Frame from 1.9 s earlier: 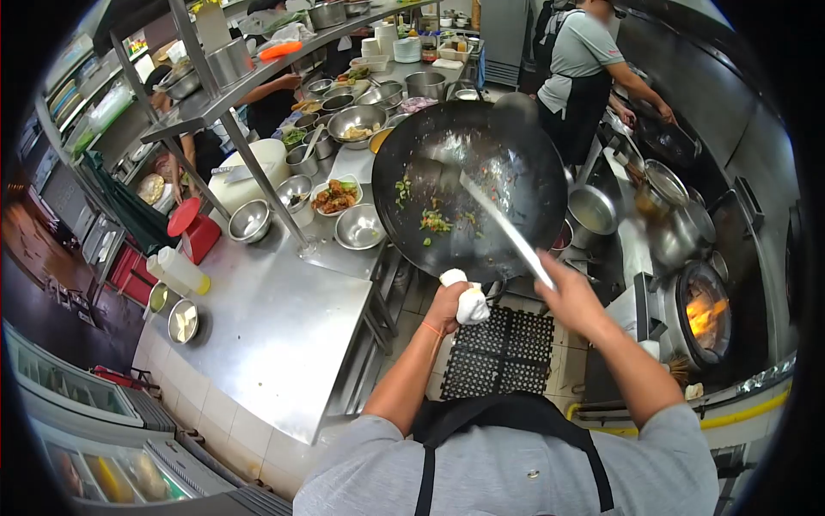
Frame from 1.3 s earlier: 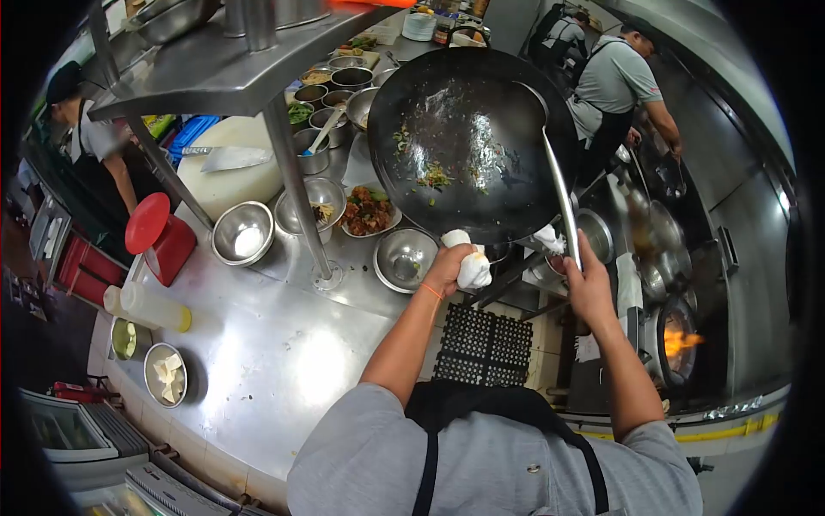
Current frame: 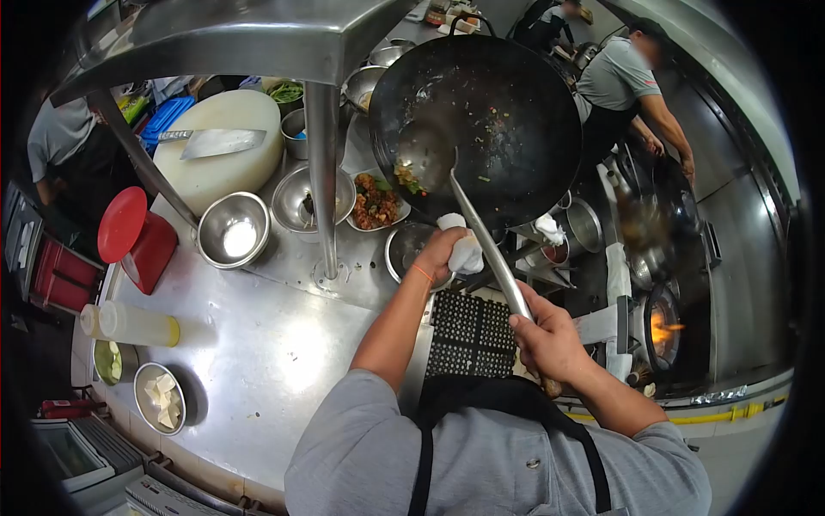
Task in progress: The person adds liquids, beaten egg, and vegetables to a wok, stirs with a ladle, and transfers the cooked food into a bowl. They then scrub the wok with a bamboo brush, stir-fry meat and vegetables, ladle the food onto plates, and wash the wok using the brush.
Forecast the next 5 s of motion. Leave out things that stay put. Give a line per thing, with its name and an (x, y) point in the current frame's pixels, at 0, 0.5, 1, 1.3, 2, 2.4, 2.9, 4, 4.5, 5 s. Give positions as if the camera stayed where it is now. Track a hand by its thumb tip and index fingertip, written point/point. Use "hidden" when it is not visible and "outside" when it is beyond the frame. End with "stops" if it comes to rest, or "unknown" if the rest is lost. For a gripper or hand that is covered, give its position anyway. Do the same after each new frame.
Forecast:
large black wok: (474, 133) (478, 121) (483, 121) (484, 123) (495, 132) (595, 205) (664, 311) (663, 323) stops
long steel ladle with wooden grip: (476, 226) (485, 167) (480, 200) (505, 189) (533, 186) (630, 263) (726, 310) (687, 262) (694, 284) (680, 326)
white cloth: (464, 250) (459, 247) (461, 243) (463, 240) (476, 250) (559, 314) (651, 328) (659, 318) (594, 336) (602, 327)
left hand: (466, 230)/(474, 232) (463, 225)/(469, 228) (466, 221)/(472, 224) (467, 220)/(473, 223) (482, 231)/(487, 232) (565, 305)/(563, 299) (656, 328)/(656, 331) (665, 320)/(661, 316) (597, 330)/(600, 334) (605, 321)/(608, 327)
right hand: (514, 322)/(513, 288) (517, 247)/(522, 217) (520, 287)/(517, 255) (542, 286)/(544, 253) (574, 272)/(563, 246) (624, 351)/(632, 339) (711, 326)/(710, 325) (682, 274)/(683, 274) (701, 300)/(695, 295) (689, 352)/(685, 348)

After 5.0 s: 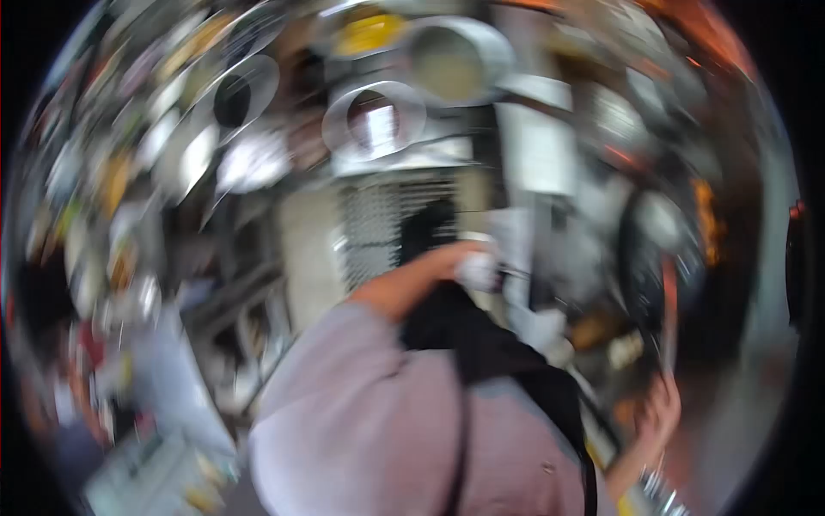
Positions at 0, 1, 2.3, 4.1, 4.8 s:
large black wok: (660, 264) (660, 264) (660, 264) (660, 264) (685, 253)
long steel ladle with wooden grip: (669, 303) (713, 166) (685, 318) hidden (597, 131)
white cloth: (476, 267) (433, 177) (508, 212) (545, 249) (626, 243)
bamboo wok brush: (593, 330) (593, 330) (593, 330) (606, 394) (665, 228)
left hand: (486, 252)/(493, 264) (447, 166)/(460, 172) (533, 197)/(537, 203) (572, 246)/(566, 246) (640, 243)/(630, 246)
right hand: (659, 383)/(660, 361) (733, 192)/(721, 173) (657, 381)/(667, 366) (572, 406)/(586, 399) (672, 267)/(675, 257)

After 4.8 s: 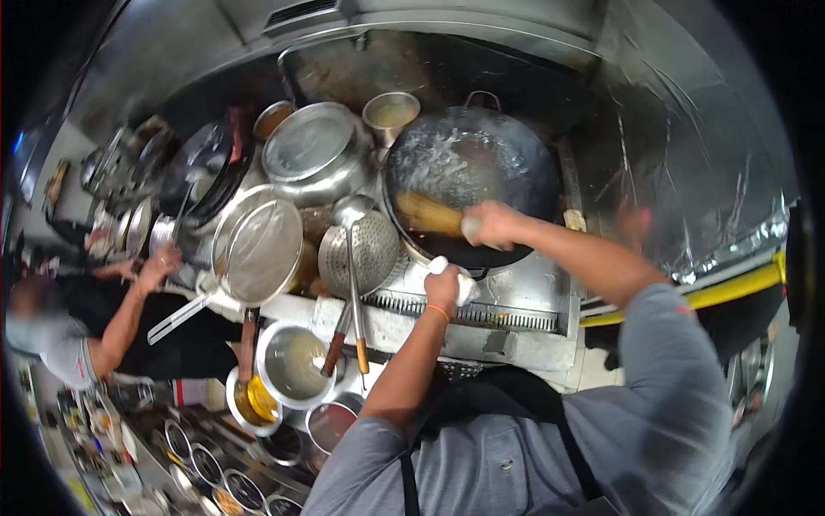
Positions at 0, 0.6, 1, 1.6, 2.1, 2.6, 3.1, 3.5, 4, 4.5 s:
large black wok: (473, 184) (476, 188) (489, 187) (474, 190) (475, 189) (488, 205) (503, 236) (516, 245) (537, 225) (496, 241)
white cloth: (455, 281) (461, 288) (443, 301) (469, 282) (467, 282) (461, 293) (441, 326) (436, 335) (439, 298) (404, 319)
bamboo wok brush: (445, 219) (510, 184) (459, 245) (533, 216) (445, 228) (507, 265) (595, 192) (571, 204) (577, 223) (566, 229)
left hand: (456, 266)/(459, 271) (458, 268)/(463, 275) (427, 282)/(444, 284) (463, 263)/(468, 270) (463, 263)/(468, 270) (455, 274)/(461, 280) (439, 305)/(439, 312) (436, 322)/(433, 325) (450, 298)/(434, 286) (413, 312)/(412, 314)
right hand: (478, 239)/(471, 224) (537, 194)/(532, 186) (507, 264)/(489, 237) (556, 226)/(556, 219) (486, 243)/(473, 216) (552, 292)/(539, 269) (612, 223)/(615, 218) (584, 224)/(586, 228) (588, 237)/(587, 223) (567, 272)/(569, 256)

